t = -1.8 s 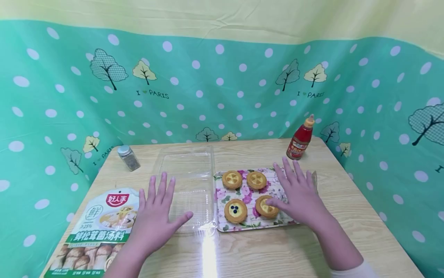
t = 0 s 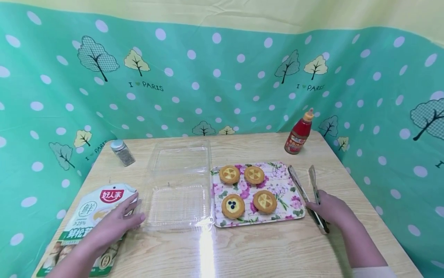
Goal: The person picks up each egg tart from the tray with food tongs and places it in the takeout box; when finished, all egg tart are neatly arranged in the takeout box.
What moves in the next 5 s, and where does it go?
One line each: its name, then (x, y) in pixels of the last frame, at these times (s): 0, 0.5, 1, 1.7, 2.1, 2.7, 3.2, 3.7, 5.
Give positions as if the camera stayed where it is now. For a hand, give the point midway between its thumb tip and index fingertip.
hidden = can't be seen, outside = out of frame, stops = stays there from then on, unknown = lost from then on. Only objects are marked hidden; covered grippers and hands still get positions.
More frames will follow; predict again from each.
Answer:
metal food tongs: (308, 197) (312, 184) (316, 176) (292, 180) (283, 180) (274, 180) (272, 180) (272, 180) (247, 174)
egg tart with yellow fruit pieces: (254, 175) (254, 175) (254, 175) (254, 175) (254, 175) (254, 175) (255, 174) (255, 174) (227, 168)
right hand: (312, 200) (323, 192) (328, 186) (302, 187) (294, 188) (285, 187) (281, 187) (281, 186) (256, 180)

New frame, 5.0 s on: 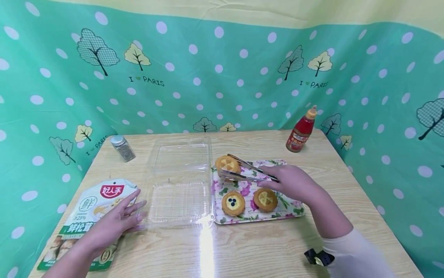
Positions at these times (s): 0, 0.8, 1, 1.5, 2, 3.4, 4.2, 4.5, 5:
metal food tongs: (248, 171) (215, 179) (206, 183) (196, 186) (187, 190) (183, 192) (182, 192) (188, 188) (216, 170)
egg tart with yellow fruit pieces: (228, 165) (194, 177) (187, 181) (177, 185) (170, 190) (164, 192) stops
right hand: (257, 178) (224, 185) (217, 187) (206, 190) (196, 192) (192, 193) (191, 193) (197, 190) (228, 174)

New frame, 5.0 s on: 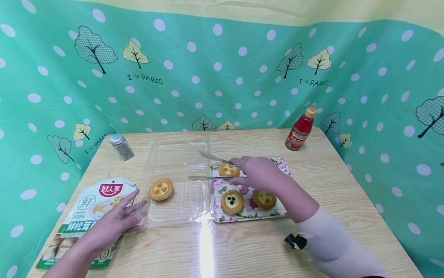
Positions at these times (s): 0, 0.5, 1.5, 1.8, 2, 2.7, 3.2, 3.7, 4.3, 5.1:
metal food tongs: (215, 168) (242, 167) (246, 173) (245, 174) (244, 172) (245, 169) (235, 167) (215, 181) (197, 199) (185, 203)
egg tart with yellow fruit pieces: (229, 170) (229, 170) (229, 170) (230, 170) (230, 169) (230, 165) (218, 163) (198, 178) (178, 199) (165, 205)
right hand: (227, 173) (253, 174) (256, 180) (254, 179) (254, 180) (254, 176) (245, 174) (227, 185) (209, 201) (195, 206)

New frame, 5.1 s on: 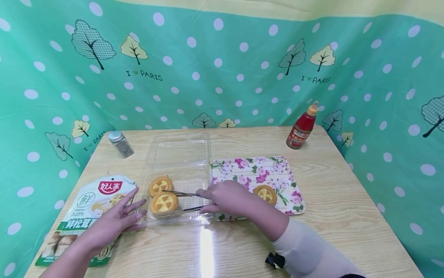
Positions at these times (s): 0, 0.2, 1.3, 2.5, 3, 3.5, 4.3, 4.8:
metal food tongs: (184, 202) (182, 202) (199, 184) (257, 174) (272, 186) (282, 198) (285, 207) (284, 203)
right hand: (195, 205) (192, 204) (211, 187) (267, 183) (284, 194) (294, 206) (295, 217) (295, 214)

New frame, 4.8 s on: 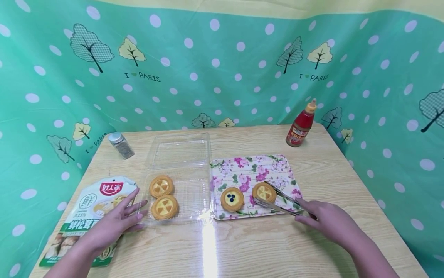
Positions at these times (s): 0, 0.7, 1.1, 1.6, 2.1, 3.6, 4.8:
metal food tongs: (283, 201) (279, 189) (269, 183) (254, 179) (235, 175) (211, 180) (237, 174)
egg tart with yellow fruit pieces: (264, 193) (260, 181) (252, 175) (235, 171) (215, 170) (195, 186) (195, 186)
right hand: (294, 211) (290, 199) (281, 194) (265, 188) (245, 183) (220, 183) (247, 181)

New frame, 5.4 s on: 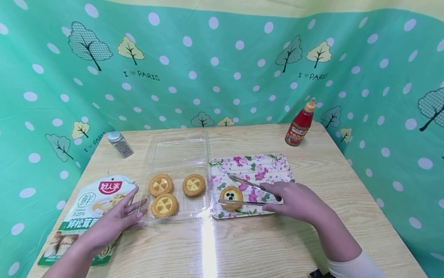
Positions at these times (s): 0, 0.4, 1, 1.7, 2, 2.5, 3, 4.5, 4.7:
metal food tongs: (248, 193) (254, 199) (253, 200) (248, 193) (241, 190) (233, 186) (220, 191) (214, 198) (214, 198)
egg tart with blueberries: (231, 198) (231, 198) (231, 197) (227, 189) (221, 186) (212, 183) (200, 188) (193, 203) (193, 201)
right hand: (258, 198) (261, 204) (262, 206) (258, 199) (252, 196) (244, 193) (232, 196) (223, 202) (224, 200)

